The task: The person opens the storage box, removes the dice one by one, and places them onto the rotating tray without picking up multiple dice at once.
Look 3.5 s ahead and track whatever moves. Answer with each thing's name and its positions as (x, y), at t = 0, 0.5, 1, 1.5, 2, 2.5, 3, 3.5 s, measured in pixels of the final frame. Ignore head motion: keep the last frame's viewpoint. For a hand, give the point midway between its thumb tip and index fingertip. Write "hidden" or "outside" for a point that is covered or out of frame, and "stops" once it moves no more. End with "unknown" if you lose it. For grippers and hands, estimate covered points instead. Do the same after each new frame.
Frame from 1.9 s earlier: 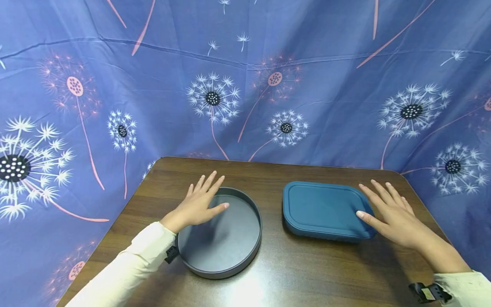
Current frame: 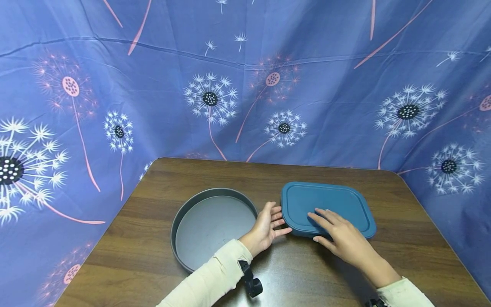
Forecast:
teal plastic box lid: (327, 207) (327, 207) (327, 207) (328, 207) (328, 206) (330, 203) (333, 200) (335, 192)
left hand: (285, 207) (286, 208) (287, 210) (286, 211) (293, 218) stops
right hand: (317, 228) (320, 231) (322, 234) (324, 232) (323, 228) (323, 222) (325, 210) (333, 196)

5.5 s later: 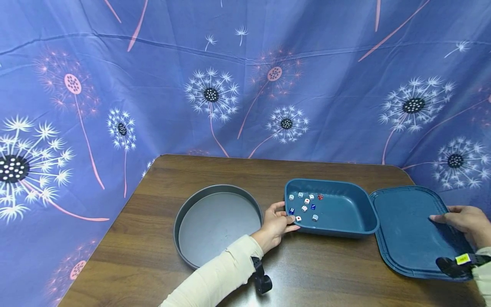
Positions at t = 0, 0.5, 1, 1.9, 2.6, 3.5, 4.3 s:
teal plastic box lid: (421, 230) (414, 232) (411, 232) (407, 233) (408, 232) stops
left hand: (296, 214) (296, 213) (296, 213) (296, 213) (288, 210) (180, 189) (183, 218)

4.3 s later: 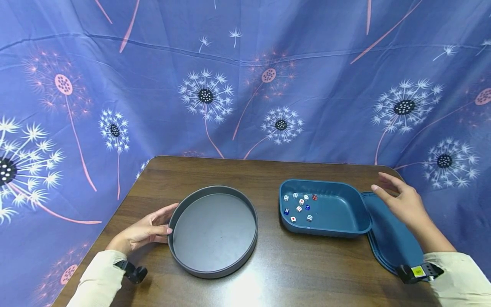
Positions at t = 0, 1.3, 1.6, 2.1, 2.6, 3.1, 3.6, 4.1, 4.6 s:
white die with dark pips: (310, 217) (310, 217) (310, 217) (310, 217) (310, 217) (310, 216) (310, 212) (292, 194) (253, 203)
right hand: (384, 179) (343, 197) (324, 208) (316, 219) (315, 221) (316, 221) (316, 216) (298, 198) (257, 207)

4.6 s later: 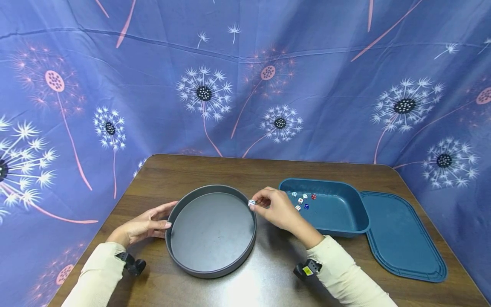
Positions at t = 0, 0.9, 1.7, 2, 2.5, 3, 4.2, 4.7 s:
white die with dark pips: (252, 203) (226, 225) (224, 234) (224, 237) stops
left hand: (177, 215) (185, 207) (181, 210) stops
right hand: (256, 207) (230, 229) (228, 239) (228, 242) (226, 237) (232, 224) (299, 216) (299, 223)

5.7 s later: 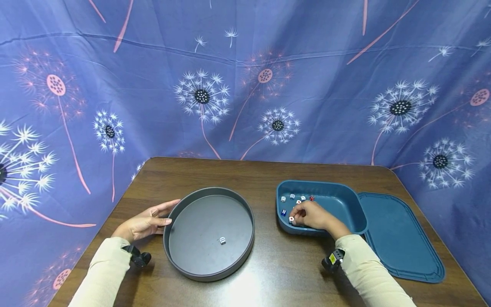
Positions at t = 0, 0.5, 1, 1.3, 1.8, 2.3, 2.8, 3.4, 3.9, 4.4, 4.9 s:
white die with red dot: (292, 219) (288, 207) (247, 209) (229, 218) (224, 226) (223, 230) stops
right hand: (298, 223) (293, 211) (251, 214) (233, 222) (227, 229) (226, 233) (226, 229) (239, 214) (287, 199) (309, 203) (310, 210)

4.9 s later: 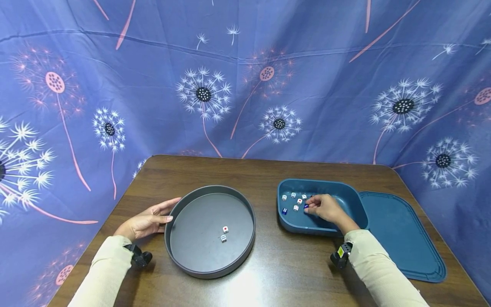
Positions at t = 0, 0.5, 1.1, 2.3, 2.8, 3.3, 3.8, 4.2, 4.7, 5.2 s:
blue die: (306, 206) (307, 206) (308, 207) (239, 220) (217, 240) (215, 244) stops
right hand: (312, 210) (312, 211) (314, 209) (242, 224) (222, 244) (219, 249) (219, 248) (221, 239) (244, 217) (285, 194)

